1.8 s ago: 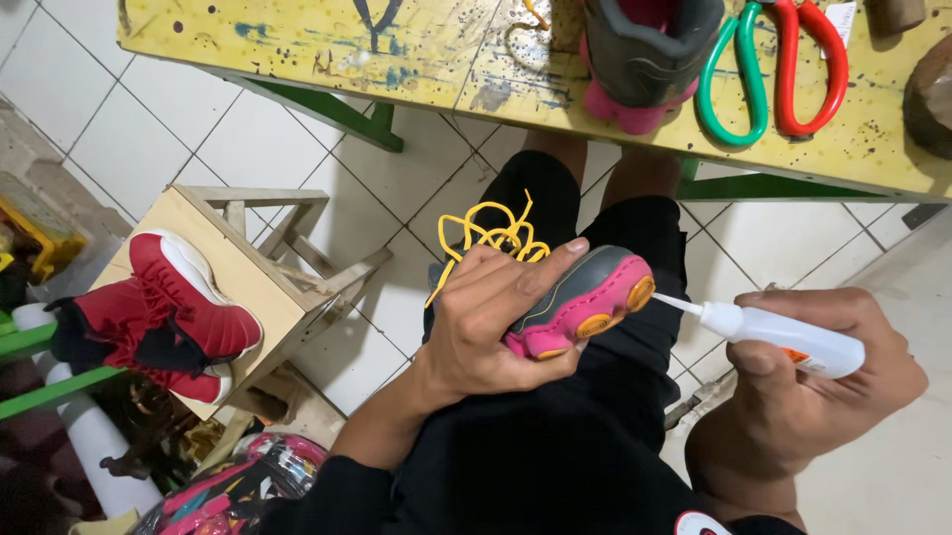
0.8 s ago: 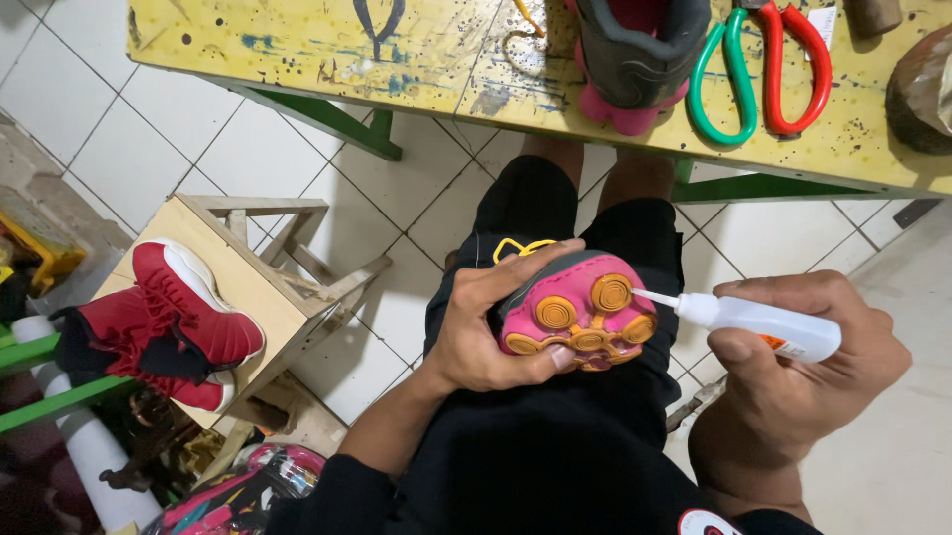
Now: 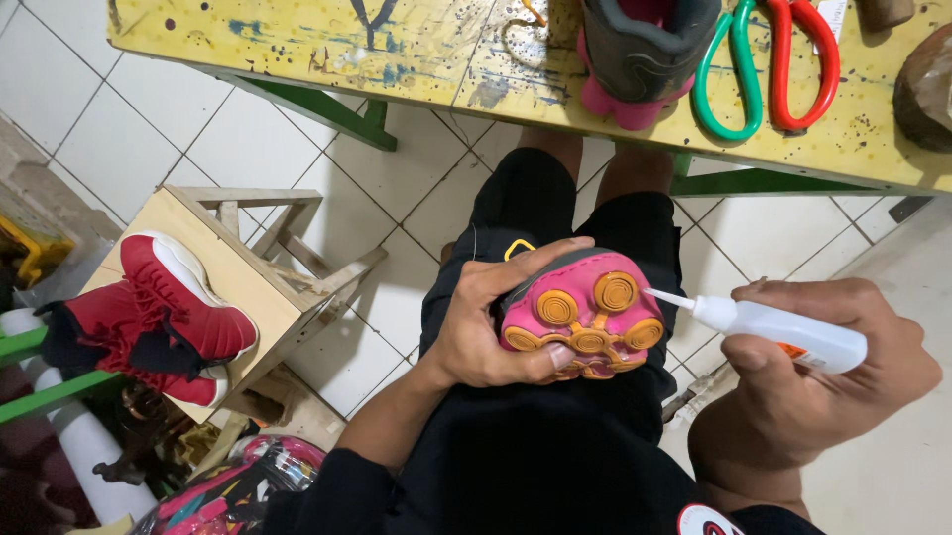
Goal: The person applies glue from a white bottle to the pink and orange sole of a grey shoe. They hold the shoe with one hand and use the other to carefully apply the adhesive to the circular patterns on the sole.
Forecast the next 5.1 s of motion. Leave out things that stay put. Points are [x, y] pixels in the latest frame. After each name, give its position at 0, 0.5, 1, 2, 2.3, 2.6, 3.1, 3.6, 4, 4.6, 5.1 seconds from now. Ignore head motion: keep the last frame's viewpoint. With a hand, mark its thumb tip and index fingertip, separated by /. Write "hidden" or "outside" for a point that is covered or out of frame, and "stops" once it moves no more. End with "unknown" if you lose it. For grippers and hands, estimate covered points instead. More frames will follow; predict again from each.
grey shoe with pink and orange sole: [577, 312] [579, 310] [582, 300] [593, 262] [591, 262] [589, 261] [590, 259] [591, 264] [585, 292] [596, 307] [592, 312]
white glue bottle: [781, 333] [774, 341] [766, 341] [699, 337] [696, 335] [701, 332] [691, 333] [700, 327] [728, 299] [724, 314] [736, 321]
left hand: [574, 354]/[580, 245] [575, 350]/[584, 242] [582, 333]/[579, 228] [622, 321]/[600, 196] [621, 319]/[599, 194] [623, 319]/[597, 193] [618, 319]/[596, 191] [613, 322]/[599, 193] [617, 313]/[612, 200] [578, 303]/[598, 222] [567, 296]/[583, 230]
right hand: [731, 332]/[764, 296] [721, 342]/[764, 308] [728, 343]/[748, 306] [658, 343]/[686, 312] [652, 345]/[682, 309] [657, 338]/[687, 305] [645, 342]/[676, 306] [658, 334]/[685, 302] [722, 324]/[715, 279] [731, 332]/[721, 294] [744, 345]/[735, 304]

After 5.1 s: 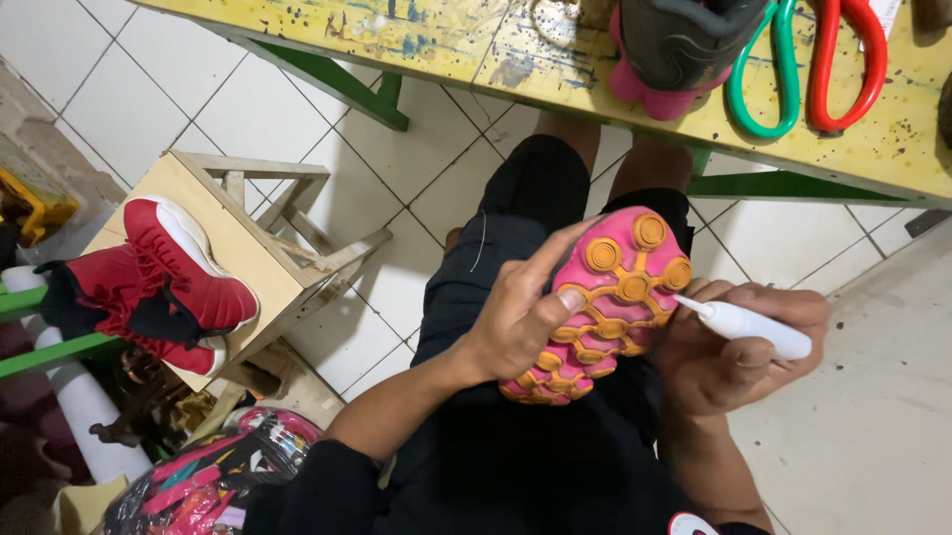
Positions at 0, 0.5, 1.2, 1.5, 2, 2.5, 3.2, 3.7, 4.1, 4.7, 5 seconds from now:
grey shoe with pink and orange sole: [602, 309] [584, 306] [577, 300] [577, 300] [576, 305] [572, 311] [582, 293] [577, 288] [565, 281] [593, 288] [604, 280]
white glue bottle: [751, 328] [754, 323] [723, 319] [722, 319] [726, 322] [777, 344] [701, 338] [702, 335] [698, 330] [695, 304] [707, 299]
left hand: [578, 292]/[598, 224] [534, 260]/[586, 216] [534, 265]/[569, 211] [535, 268]/[562, 208] [526, 262]/[570, 213] [522, 273]/[575, 225] [534, 257]/[559, 191] [523, 243]/[557, 190] [499, 224]/[540, 173] [532, 218]/[554, 151] [583, 306]/[559, 156]
right hand: [759, 354]/[751, 311] [737, 331]/[747, 297] [693, 309]/[720, 296] [689, 306]/[715, 297] [696, 309]/[716, 296] [753, 337]/[756, 316] [670, 340]/[691, 310] [676, 337]/[688, 307] [664, 325]/[713, 307] [651, 277]/[677, 272] [672, 280]/[695, 278]

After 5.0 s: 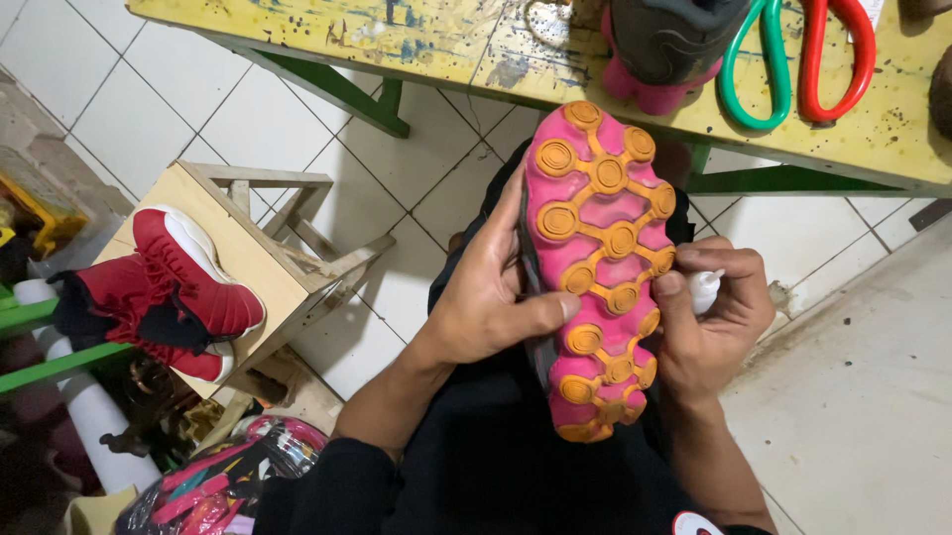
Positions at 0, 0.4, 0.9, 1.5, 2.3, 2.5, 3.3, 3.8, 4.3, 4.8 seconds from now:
grey shoe with pink and orange sole: [599, 273] [596, 285] [604, 275] [601, 244] [590, 159] [544, 143] [467, 119] [596, 153] [787, 151] [877, 36]
white glue bottle: [702, 290] [702, 293] [704, 346] [751, 404] [728, 369] [697, 382] [654, 367] [792, 370] [946, 280] outside
left hand: [577, 297]/[552, 154] [588, 303]/[536, 155] [597, 284]/[525, 125] [550, 230]/[498, 69] [494, 57]/outside [456, 56]/outside [397, 127]/[401, 53] [512, 112]/[527, 85] [730, 90]/[764, 70] [788, 120]/[808, 65]
right hand: [667, 272]/[690, 269] [669, 274]/[682, 258] [677, 354]/[675, 293] [716, 421]/[719, 349] [637, 384]/[673, 307] [603, 377]/[631, 322] [592, 339]/[621, 334] [751, 326]/[741, 304] [853, 238]/[873, 196] [913, 108]/[914, 94]

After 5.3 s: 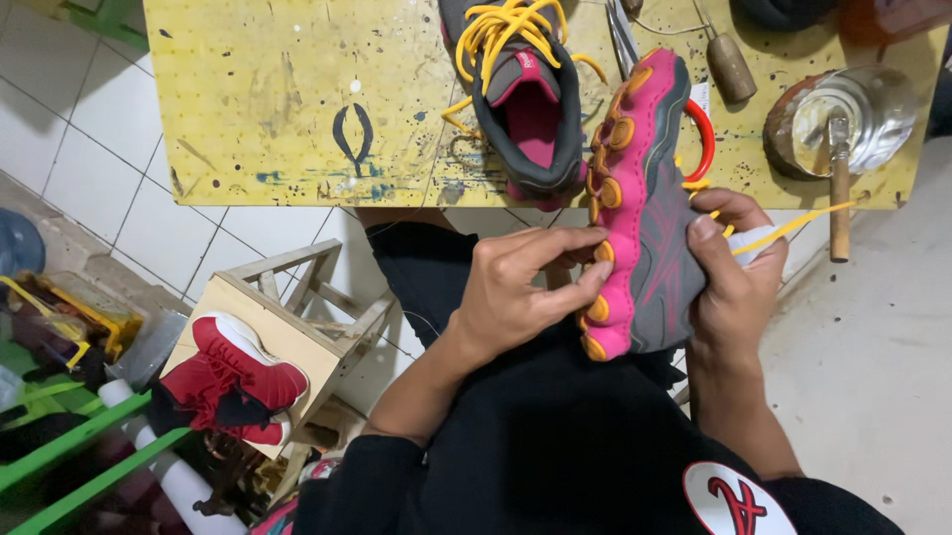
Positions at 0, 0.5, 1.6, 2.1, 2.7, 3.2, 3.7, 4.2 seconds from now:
grey shoe with pink and orange sole: [647, 208] [635, 236] [557, 263] [592, 268] [599, 238] [609, 259] [606, 253] [596, 261]
white glue bottle: [753, 242] [740, 275] [792, 331] [737, 331] [743, 302] [764, 315] [742, 307] [743, 291]
left hand: [609, 265]/[603, 238] [597, 285]/[598, 273] [552, 331]/[565, 262] [607, 351]/[563, 254] [604, 308]/[543, 217] [601, 306]/[543, 232] [601, 293]/[537, 236] [587, 281]/[545, 235]
right hand: [696, 223]/[700, 206] [685, 250]/[691, 235] [734, 310]/[735, 250] [662, 299]/[689, 276] [667, 267]/[687, 250] [661, 275]/[683, 260] [665, 267]/[678, 251] [650, 265]/[671, 261]

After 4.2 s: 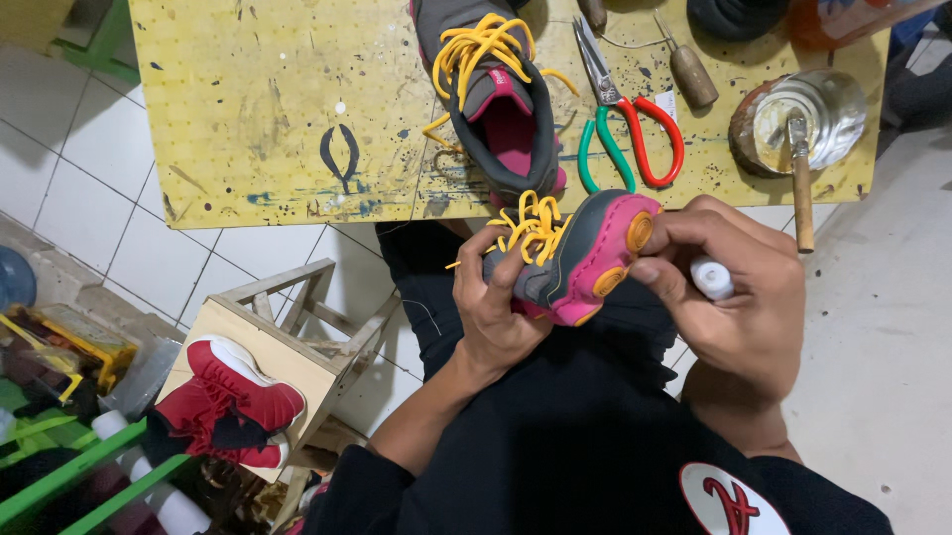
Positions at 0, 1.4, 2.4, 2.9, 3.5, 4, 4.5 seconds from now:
grey shoe with pink and orange sole: [577, 260] [496, 270] [531, 318] [526, 336] [543, 339] stops
white glue bottle: [711, 278] [696, 118] [655, 136] stops
wooden-handled awl: [692, 74] [692, 74] [686, 71] [677, 161] [661, 321] [666, 325] [641, 318]
left hand: [571, 282]/[528, 238] [489, 332]/[494, 252] [513, 379]/[502, 247] [499, 393]/[511, 260] [525, 401]/[519, 269] [526, 406]/[524, 276] [531, 396]/[534, 268]
right hand: [625, 259]/[645, 254] [667, 117]/[702, 103] [703, 74]/[704, 37] [764, 109]/[781, 37] [630, 329]/[622, 322] [636, 340]/[628, 337] [633, 334]/[622, 328]

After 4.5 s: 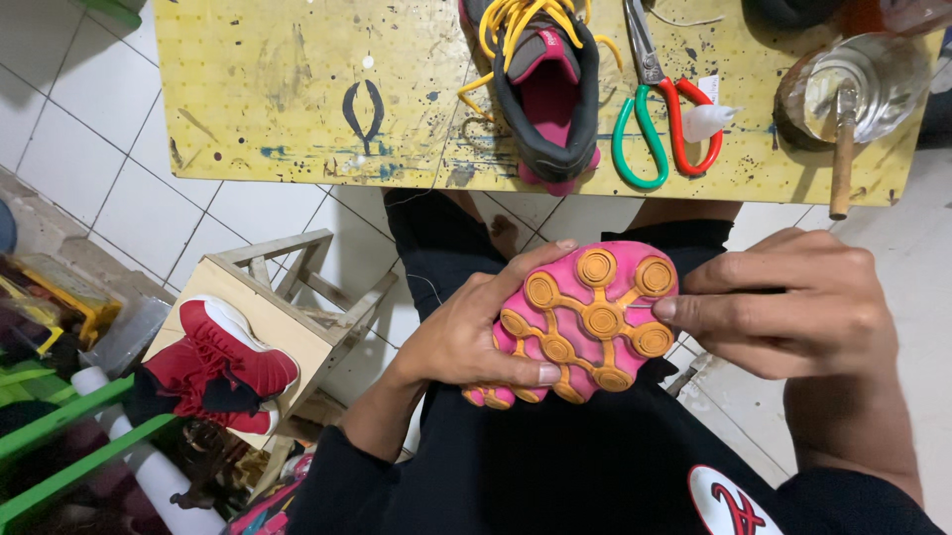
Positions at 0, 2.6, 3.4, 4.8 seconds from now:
grey shoe with pink and orange sole: [580, 322] [580, 297] [594, 324] [564, 242]
wooden-handled awl: [687, 305] hidden hidden [668, 273]
left hand: [562, 377]/[572, 246] [557, 352]/[570, 215] [577, 369]/[600, 241] [566, 290]/[542, 230]

